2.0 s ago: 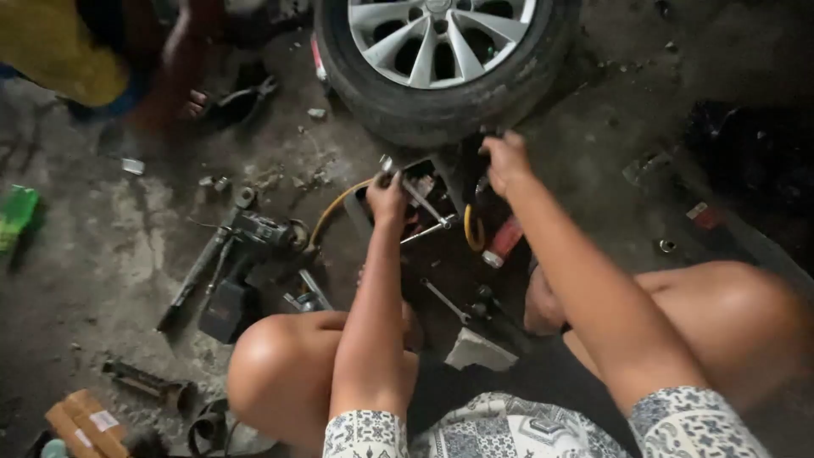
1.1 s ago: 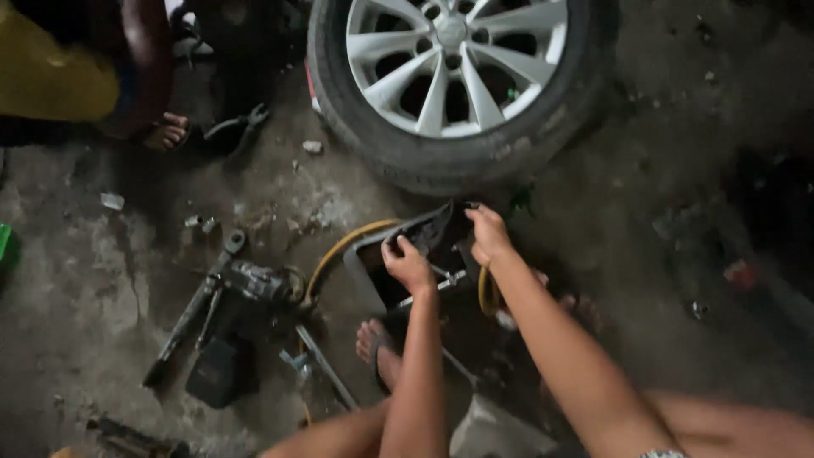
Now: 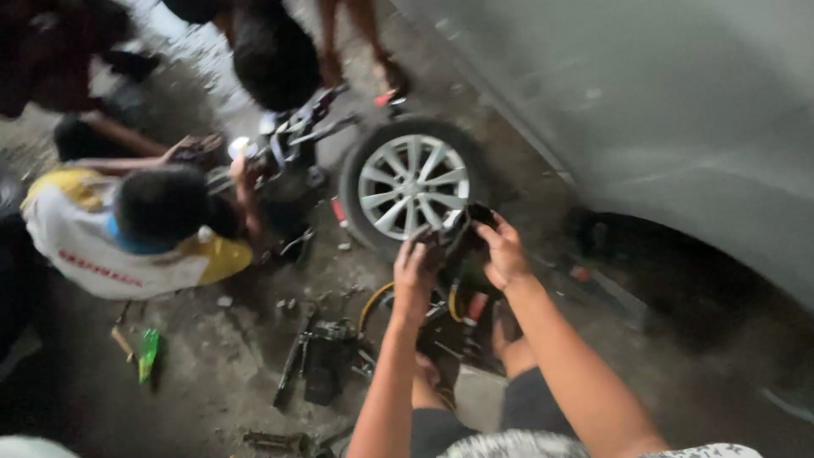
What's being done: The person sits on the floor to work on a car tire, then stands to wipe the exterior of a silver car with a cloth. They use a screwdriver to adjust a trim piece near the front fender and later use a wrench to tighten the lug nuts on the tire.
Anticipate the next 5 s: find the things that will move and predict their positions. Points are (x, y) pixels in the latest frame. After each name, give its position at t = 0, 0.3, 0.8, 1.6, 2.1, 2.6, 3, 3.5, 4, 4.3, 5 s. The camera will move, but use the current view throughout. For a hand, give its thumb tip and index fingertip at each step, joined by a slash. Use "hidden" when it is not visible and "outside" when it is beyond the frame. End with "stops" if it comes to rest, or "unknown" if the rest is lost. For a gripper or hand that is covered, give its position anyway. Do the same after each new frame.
dark cloth: (458, 238) (664, 257) outside outside outside outside outside outside outside outside outside
left hand: (424, 245)/(426, 228) (656, 264)/(642, 225) outside outside outside outside outside outside outside outside outside
right hand: (470, 222)/(474, 211) (671, 225)/(669, 218) outside outside outside outside outside outside outside outside outside

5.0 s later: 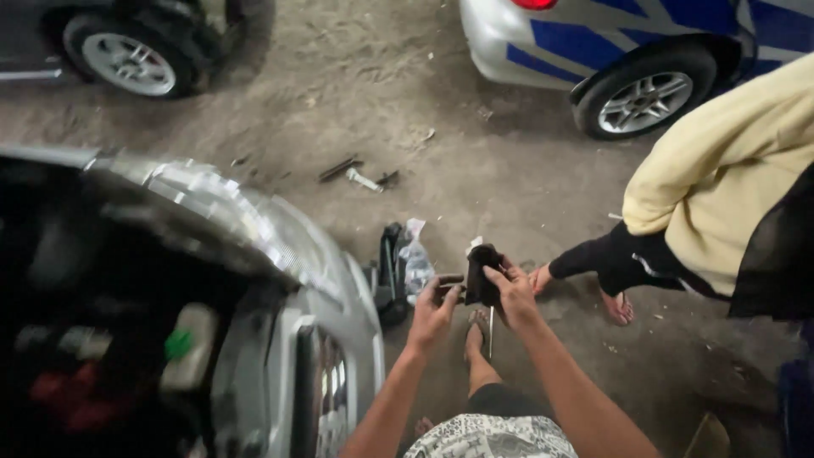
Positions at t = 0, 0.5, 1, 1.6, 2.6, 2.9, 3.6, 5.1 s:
dark cloth: (482, 275) (505, 127) outside outside outside outside outside outside
left hand: (459, 288)/(459, 273) (476, 127)/(470, 117) (437, 24)/(440, 22) outside outside outside outside outside
right hand: (480, 266)/(482, 254) (504, 117)/(505, 114) outside outside outside outside outside outside

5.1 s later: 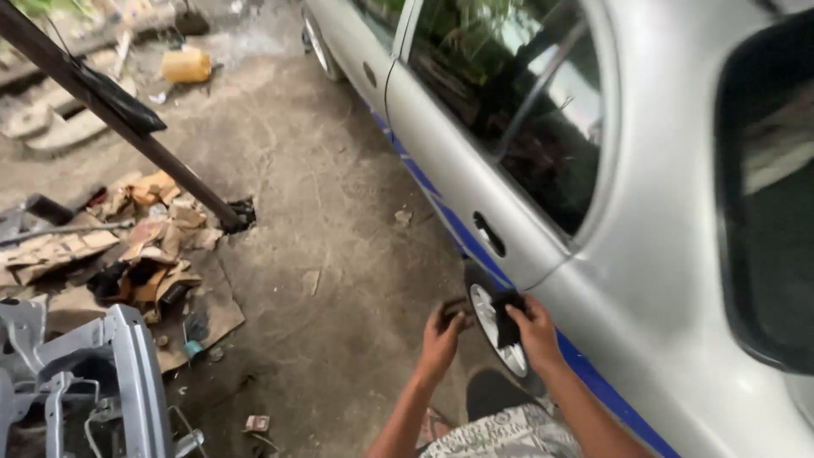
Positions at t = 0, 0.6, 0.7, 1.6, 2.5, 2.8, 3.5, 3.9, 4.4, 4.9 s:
dark cloth: (507, 318) (383, 165) (359, 138) outside outside outside outside outside outside outside
left hand: (462, 312)/(465, 300) (335, 163)/(338, 156) (311, 141)/(316, 140) outside outside outside outside outside stops
right hand: (508, 307)/(508, 298) (382, 155)/(390, 151) (357, 129)/(361, 127) outside outside outside outside outside outside outside

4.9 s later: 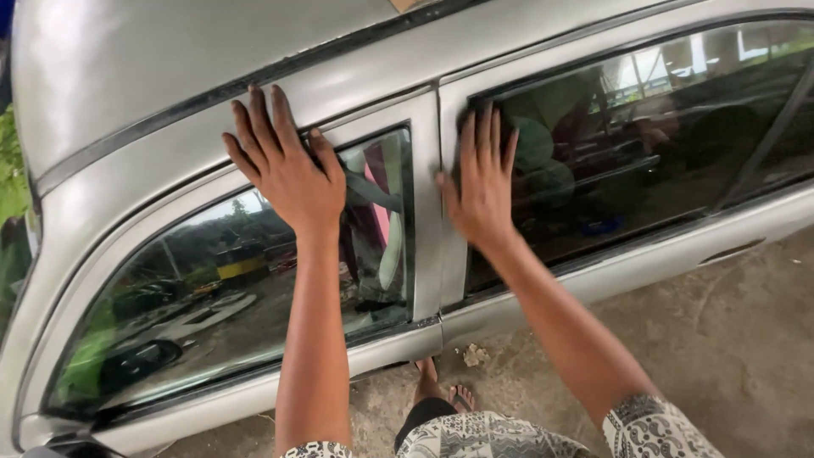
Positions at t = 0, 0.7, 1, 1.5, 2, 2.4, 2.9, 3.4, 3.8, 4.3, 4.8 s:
dark cloth: (483, 130) (454, 132) (453, 226) (463, 231) (461, 217) (470, 123) (493, 94) (503, 98) (565, 82) outside outside
left hand: (307, 126)/(274, 88) (301, 128)/(271, 89) (304, 127)/(274, 86) (307, 131)/(272, 88) (310, 128)/(275, 86) (309, 130)/(273, 85) (310, 131)/(275, 88) (394, 175)/(370, 135) (491, 196)/(477, 150) (710, 63)/(682, 22) (729, 62)/outside
right hand: (437, 173)/(468, 117) (410, 180)/(438, 126) (419, 258)/(438, 218) (427, 267)/(447, 228) (426, 252)/(445, 211) (416, 169)/(446, 113) (439, 144)/(473, 85) (445, 145)/(483, 82) (510, 141)/(543, 70) (738, 55)/outside (778, 59)/outside

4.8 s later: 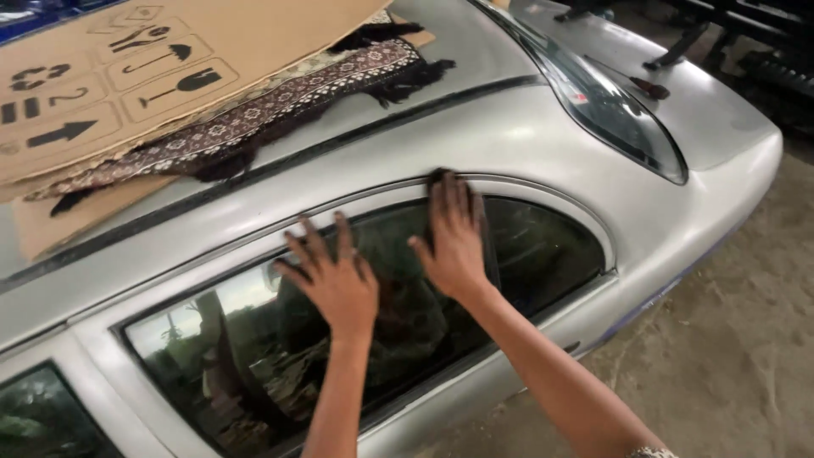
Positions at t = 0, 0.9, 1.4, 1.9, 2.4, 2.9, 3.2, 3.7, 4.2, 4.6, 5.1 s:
dark cloth: (448, 191) (572, 187) (616, 138) (640, 133) (668, 155) (671, 151) (696, 186) (693, 186) (679, 199) (682, 148) (655, 199)
left hand: (355, 252)/(340, 213) (525, 227)/(506, 198) (579, 211)/(566, 185) (600, 185)/(580, 161) (632, 188)/(597, 169) (649, 179)/(626, 166) (660, 170)/(636, 159) (660, 172)/(635, 159) (652, 178)/(625, 164) (654, 173)/(612, 166) (644, 174)/(600, 167)
right hand: (408, 241)/(433, 185) (544, 224)/(562, 181) (594, 173)/(601, 132) (621, 167)/(628, 129) (655, 179)/(659, 148) (664, 176)/(657, 147) (684, 217)/(684, 184) (687, 219)/(682, 186) (675, 230)/(668, 198) (676, 178)/(667, 148) (646, 228)/(642, 197)

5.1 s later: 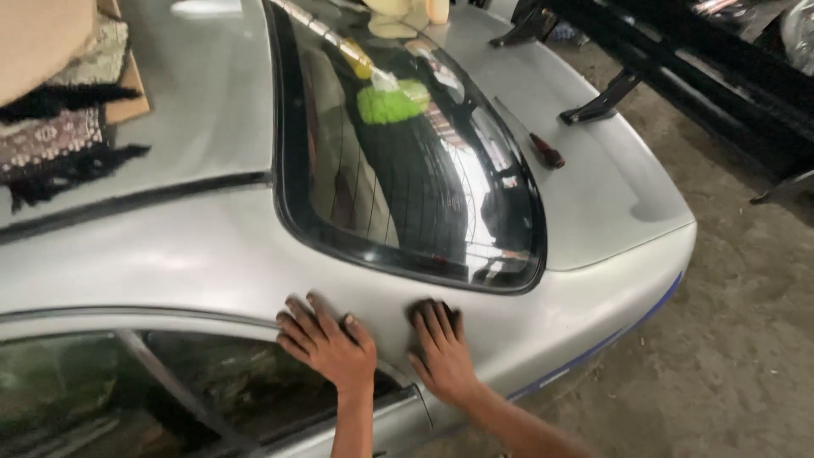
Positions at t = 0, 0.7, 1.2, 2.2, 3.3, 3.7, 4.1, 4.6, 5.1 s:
dark cloth: (432, 318) (361, 293) (347, 333) (301, 341) (168, 403) (194, 441) (165, 401) (154, 377) (129, 363)
left hand: (349, 314)/(310, 293) (299, 319)/(253, 298) (321, 356)/(279, 338) (241, 434)/(195, 425) outside/(90, 438) outside/(75, 448) outside/(79, 448) outside/(85, 445) outside/(80, 450)
right hand: (408, 355)/(416, 314) (340, 338)/(342, 296) (333, 371)/(322, 339) (281, 381)/(270, 345) (143, 440)/(145, 396) outside/(177, 435) (128, 438)/(146, 389) (120, 420)/(129, 374) (101, 402)/(104, 360)

